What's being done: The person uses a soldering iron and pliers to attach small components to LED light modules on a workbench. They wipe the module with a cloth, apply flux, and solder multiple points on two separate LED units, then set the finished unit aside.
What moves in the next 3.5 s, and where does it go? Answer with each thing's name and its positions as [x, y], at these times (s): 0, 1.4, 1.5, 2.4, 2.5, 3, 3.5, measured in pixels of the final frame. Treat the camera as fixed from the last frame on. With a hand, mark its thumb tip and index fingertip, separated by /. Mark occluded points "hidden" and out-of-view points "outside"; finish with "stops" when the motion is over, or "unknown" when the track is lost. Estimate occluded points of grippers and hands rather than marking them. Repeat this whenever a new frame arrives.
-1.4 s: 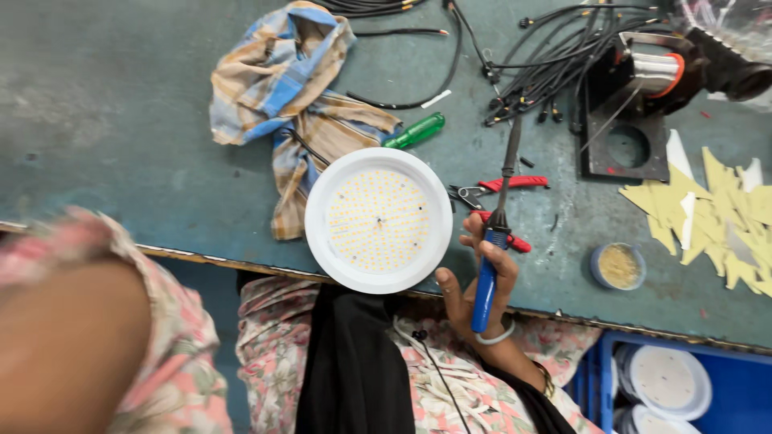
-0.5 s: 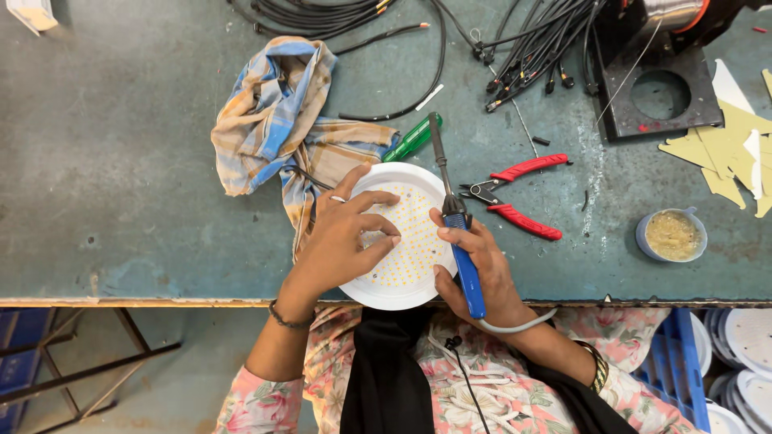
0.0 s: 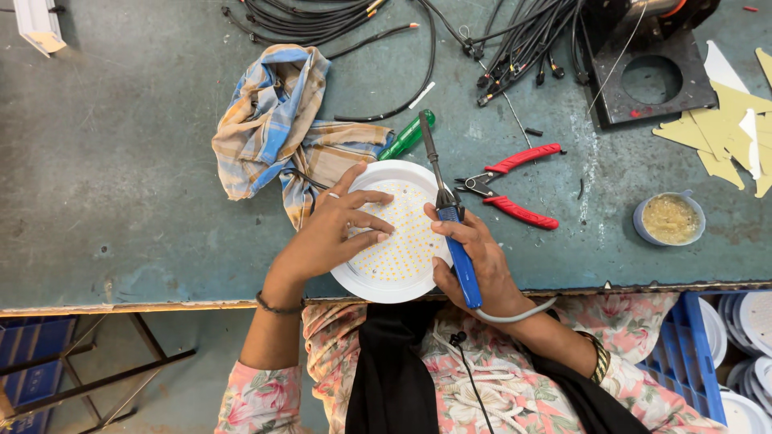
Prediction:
blue-handled soldering iron: [448, 213] [449, 219] [450, 220] [466, 254] [466, 253] [463, 253] [461, 247]
round white LED light module: [386, 231] [390, 236] [389, 239] [387, 252] [385, 251] [385, 247] [382, 239]
left hand: [382, 242]/[390, 233] [381, 231]/[387, 232] [378, 239]/[388, 239] [393, 269]/[393, 263] [394, 267]/[391, 262] [395, 263]/[392, 260] [400, 255]/[392, 252]
right hand: [438, 260]/[439, 225] [438, 264]/[440, 231] [438, 267]/[441, 232] [447, 298]/[459, 269] [446, 298]/[458, 269] [445, 293]/[458, 269] [447, 285]/[454, 262]

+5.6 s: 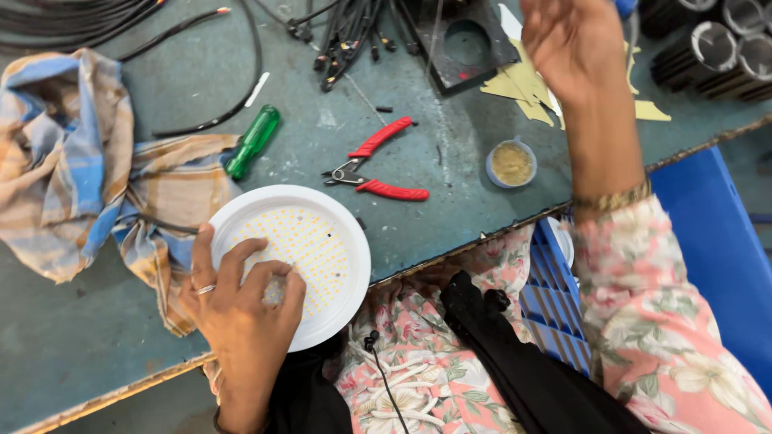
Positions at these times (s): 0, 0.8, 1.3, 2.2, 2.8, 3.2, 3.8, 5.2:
blue-handled soldering iron: [625, 6] outside stops
red-handled cutting pliers: [372, 168] [359, 149] [345, 273] [323, 279] [329, 273] [328, 270] [341, 274] [346, 278]
round white LED light module: [287, 268] [267, 253] [252, 255] [240, 262] [243, 262] [232, 265] [231, 268] [234, 271]
left hand: [287, 270]/[283, 276] [267, 294]/[269, 266] [256, 294]/[251, 267] [247, 305]/[239, 273] [250, 302]/[245, 274] [242, 281]/[234, 267] [232, 276]/[228, 277] [241, 277]/[232, 278]
right hand: outside [376, 167]/[339, 122] [321, 281]/[317, 280] [285, 275]/[290, 288] [297, 281]/[293, 284] [299, 281]/[287, 286] [302, 273]/[299, 288] [305, 283]/[296, 292]

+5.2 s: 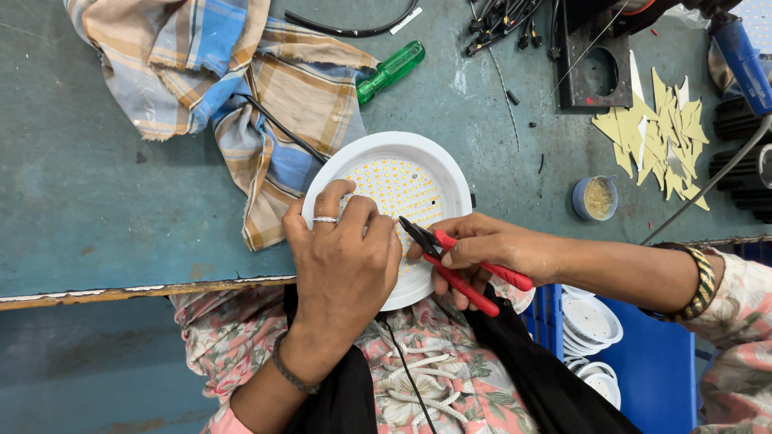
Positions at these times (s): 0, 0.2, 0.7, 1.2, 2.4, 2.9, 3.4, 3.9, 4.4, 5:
red-handled cutting pliers: [462, 263] [462, 263] [461, 264] [460, 266] [503, 123] [515, 119] stops
round white LED light module: [387, 222] [386, 221] [386, 222] [388, 223] [414, 226] [429, 214] [432, 213] stops
left hand: [392, 231]/[382, 228] [391, 230]/[381, 227] [394, 229]/[382, 228] [394, 231]/[383, 230] [409, 238]/[406, 213] [426, 227]/[422, 209] [427, 223]/[424, 219] stops
right hand: [450, 258]/[416, 261] [450, 259]/[415, 261] [451, 263]/[416, 262] [445, 267]/[419, 266] [497, 171]/[511, 129] [478, 218]/[468, 193] [481, 218]/[473, 195] stops

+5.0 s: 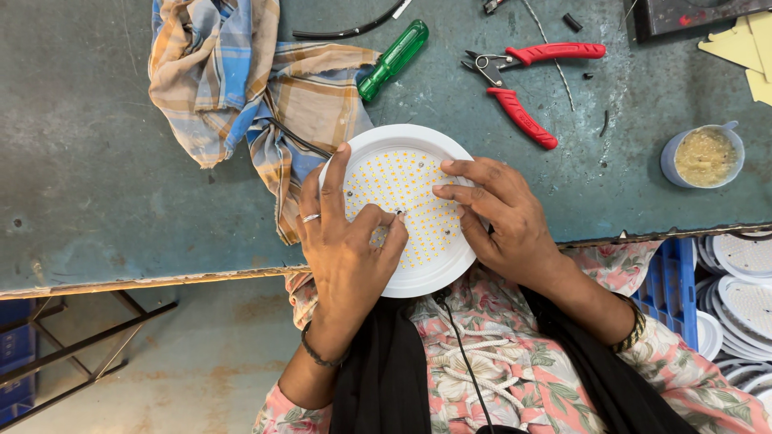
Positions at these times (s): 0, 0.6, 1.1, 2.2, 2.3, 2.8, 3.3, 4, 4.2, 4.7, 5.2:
blue-handled soldering iron: hidden hidden hidden [701, 246] [594, 267] [500, 281] [491, 286] [482, 294] [504, 292] [534, 270] [468, 208]
round white LED light module: [399, 211] [401, 210] [399, 215] [403, 219] [404, 221] [403, 223] [402, 222] [405, 222] [404, 220] [403, 221] [406, 235]
left hand: [398, 222]/[387, 222] [399, 220]/[385, 221] [392, 227]/[381, 225] [394, 226]/[378, 228] [395, 226]/[380, 230] [393, 231]/[378, 235] [393, 231]/[377, 235] [392, 230]/[379, 235] [394, 228]/[379, 232] [394, 230]/[378, 231] [385, 241]/[389, 213]
right hand: [466, 209]/[442, 188] [466, 209]/[443, 191] [501, 203]/[510, 169] [726, 237]/[718, 224] [609, 251]/[618, 237] [509, 249]/[516, 239] [501, 252]/[511, 241] [495, 263]/[505, 256] [513, 264]/[524, 252] [547, 249]/[557, 231] [458, 229]/[469, 195]

